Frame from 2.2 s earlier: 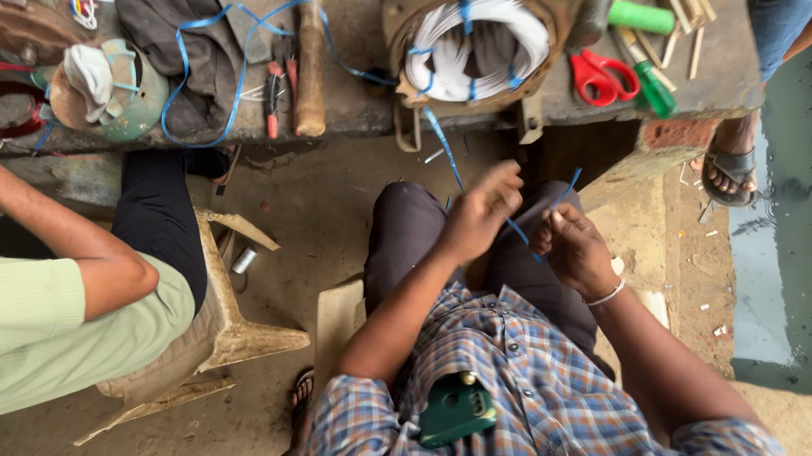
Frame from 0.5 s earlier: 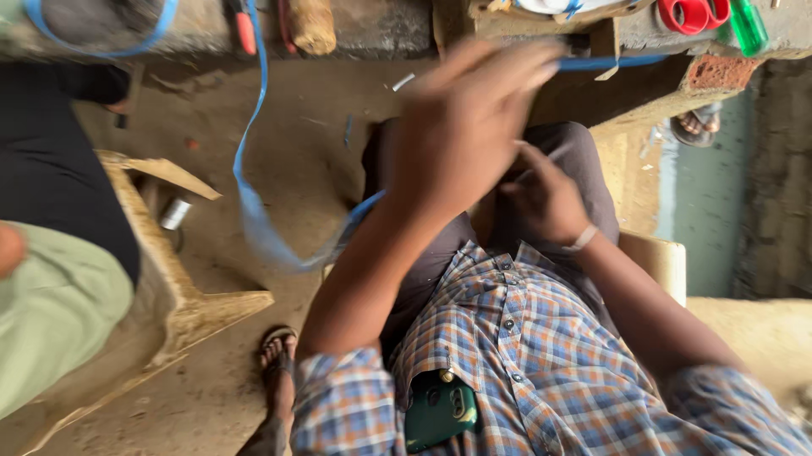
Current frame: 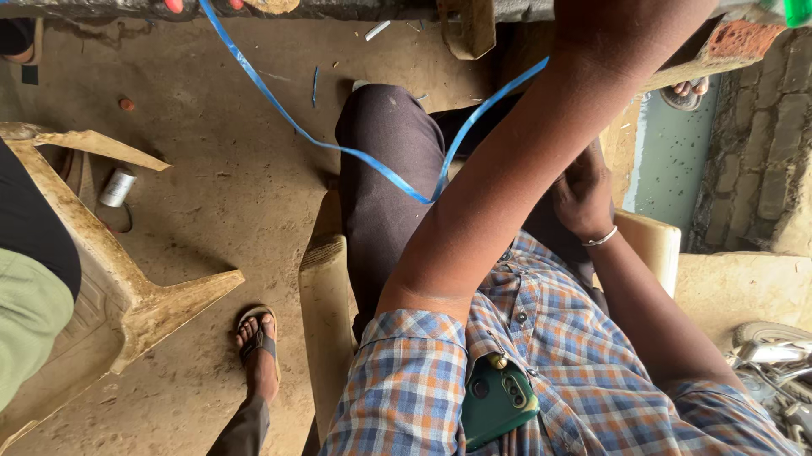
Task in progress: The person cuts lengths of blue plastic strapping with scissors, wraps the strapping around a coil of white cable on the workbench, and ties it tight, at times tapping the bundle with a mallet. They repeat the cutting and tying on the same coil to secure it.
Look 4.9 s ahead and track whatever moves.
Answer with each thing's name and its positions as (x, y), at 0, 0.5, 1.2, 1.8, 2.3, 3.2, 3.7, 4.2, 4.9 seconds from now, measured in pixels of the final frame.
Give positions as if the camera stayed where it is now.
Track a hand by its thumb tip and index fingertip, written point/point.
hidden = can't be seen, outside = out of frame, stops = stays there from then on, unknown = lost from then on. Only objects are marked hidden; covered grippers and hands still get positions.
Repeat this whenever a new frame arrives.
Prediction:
long blue plastic strapping: (292, 137) (335, 58) (384, 61) (348, 52) (350, 64) (416, 40) (435, 44) (462, 45) (449, 46)
right hand: (552, 165)/(568, 129) (548, 164)/(565, 129) (552, 167)/(557, 133) outside outside outside outside outside outside

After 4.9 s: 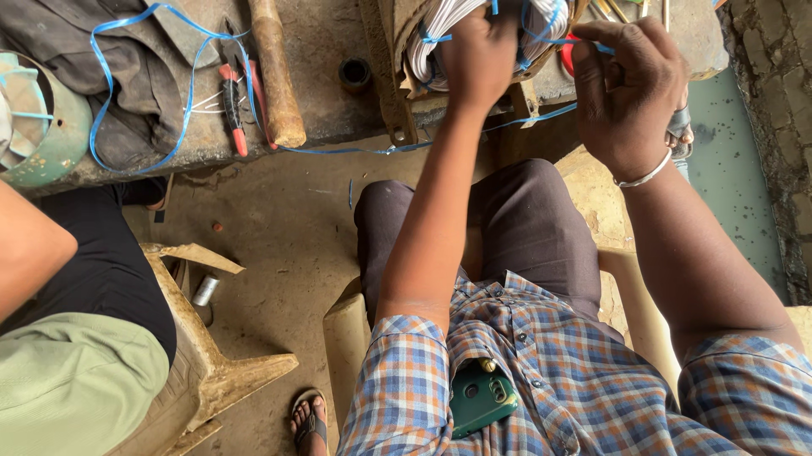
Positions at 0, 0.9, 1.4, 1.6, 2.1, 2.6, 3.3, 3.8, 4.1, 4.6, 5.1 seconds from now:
long blue plastic strapping: (393, 149) (374, 137) (355, 161) (308, 180) (323, 175) (321, 156) (328, 156) (323, 161) stops
rubber mallet with green handle: outside outside outside outside outside (605, 43) (597, 106) (556, 93) (538, 111) (602, 111) (552, 145)
left hand: outside/(514, 14) (500, 34)/(515, 23) (525, 51)/(549, 51) (521, 66)/(536, 65) (508, 71)/(519, 73) (501, 76)/(510, 77) (477, 82)/(486, 90) (471, 82)/(480, 93) (470, 81)/(482, 90) (476, 84)/(486, 95) (490, 87)/(496, 98)
right hand: (583, 49)/(584, 45) (604, 65)/(609, 55) (560, 87)/(566, 87) (550, 27)/(561, 12) (609, 9)/(609, 13) unknown

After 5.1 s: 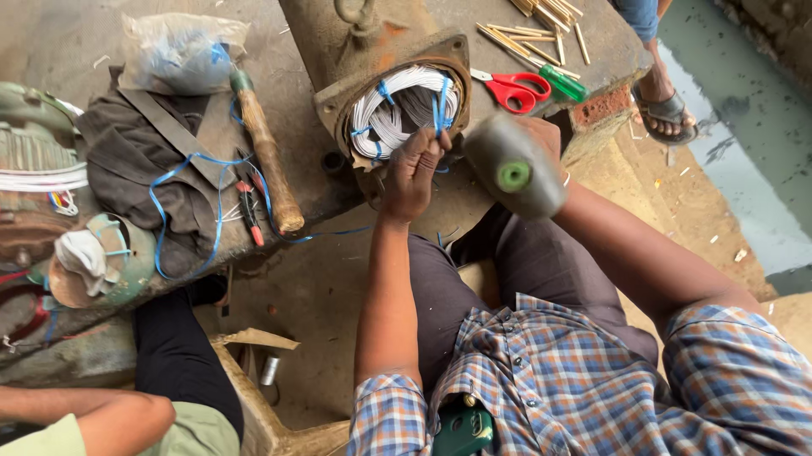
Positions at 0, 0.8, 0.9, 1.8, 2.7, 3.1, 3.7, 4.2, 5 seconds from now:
long blue plastic strapping: (317, 236) (323, 236) (326, 236) (330, 235) (329, 241) (346, 235) (358, 224) (357, 228) (314, 232)
rubber mallet with green handle: (515, 170) (415, 153) (408, 193) (431, 187) (497, 139) (441, 153) (360, 165) (413, 186) (553, 140)
left hand: (438, 140)/(449, 147) (473, 145)/(458, 123) (474, 145)/(462, 122) (478, 143)/(465, 122) (461, 142)/(471, 135) (474, 151)/(470, 133) (499, 136)/(510, 133) (499, 144)/(504, 131) (457, 139)/(466, 133)
right hand: (486, 153)/(489, 135) (503, 125)/(493, 114) (504, 130)/(487, 120) (519, 119)/(529, 107) (500, 136)/(508, 114) (513, 145)/(492, 125) (495, 97)/(498, 100) (535, 106)/(516, 93) (526, 139)/(516, 137)

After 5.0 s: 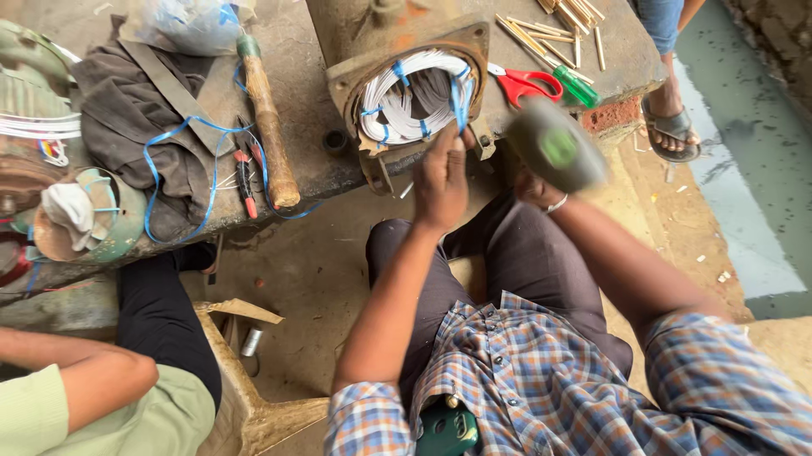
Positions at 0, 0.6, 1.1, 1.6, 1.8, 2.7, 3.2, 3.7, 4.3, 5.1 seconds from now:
long blue plastic strapping: (304, 214) (312, 218) (267, 150) (264, 140) (260, 144) (320, 218) (320, 212) (323, 218) (323, 222) (320, 227)
rubber mallet with green handle: (552, 152) (505, 150) (495, 132) (472, 142) (451, 133) (533, 130) (501, 128) (440, 128) (460, 152) (512, 12)
left hand: (459, 138)/(469, 133) (446, 138)/(452, 130) (422, 133)/(428, 132) (413, 125)/(419, 121) (416, 120)/(419, 120) (457, 144)/(463, 127) (478, 150)/(479, 129) (489, 143)/(484, 124) (494, 144)/(494, 127) (474, 136)/(489, 130)
right hand: (527, 145)/(518, 142) (478, 163)/(471, 168) (508, 167)/(514, 141) (496, 146)/(495, 112) (487, 130)/(481, 107) (489, 146)/(496, 139) (525, 130)/(536, 89) (497, 126)/(488, 108) (519, 141)/(526, 105) (514, 16)/(542, 4)

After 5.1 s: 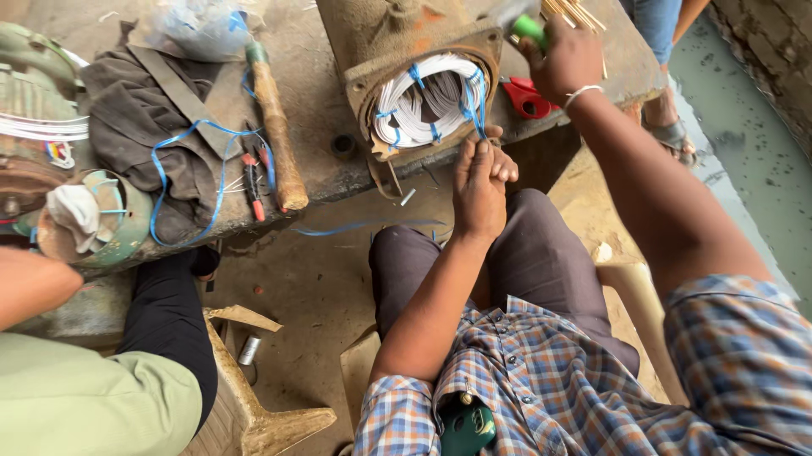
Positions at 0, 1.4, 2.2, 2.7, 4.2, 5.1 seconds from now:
long blue plastic strapping: (330, 231) (340, 204) (342, 210) (342, 208) (335, 219) (493, 161)
rubber mallet with green handle: (520, 23) (514, 46) stops
left hand: (483, 142)/(498, 136) (484, 107)/(493, 113) (479, 109)/(483, 76) (486, 93)/(490, 62) (495, 109)/(474, 93) (482, 126)/(484, 120)
right hand: (521, 27)/(548, 16) (514, 109)/(519, 97) (494, 95)/(498, 84) (498, 91)/(498, 81) (483, 80)/(491, 91) (531, 92)/(540, 102)

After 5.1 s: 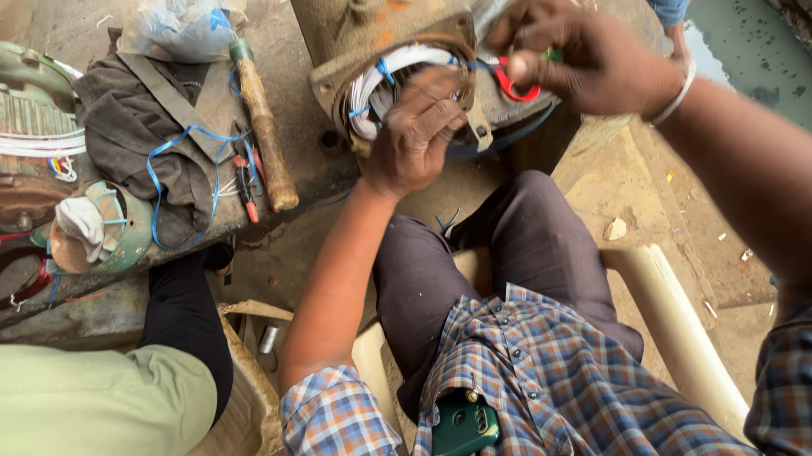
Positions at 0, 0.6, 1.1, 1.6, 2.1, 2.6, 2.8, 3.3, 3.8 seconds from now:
long blue plastic strapping: (469, 151) (308, 145) (319, 149) (245, 143) (255, 160) (285, 216) (294, 217) (301, 213) (327, 201)
left hand: (458, 114)/(459, 108) (462, 121)/(454, 118) (450, 116)/(441, 116) (439, 135)/(448, 125) (450, 87)/(488, 43) (444, 98)/(444, 68) (429, 112)/(428, 83) (431, 124)/(430, 127) (426, 58)/(445, 67)
right hand: (501, 77)/(514, 85) (484, 62)/(484, 67) (485, 78)/(506, 63) (470, 88)/(470, 77) (455, 89)/(458, 84) (445, 97)/(453, 90) (445, 102)/(451, 94) (450, 118)/(450, 107) (459, 125)/(448, 94)

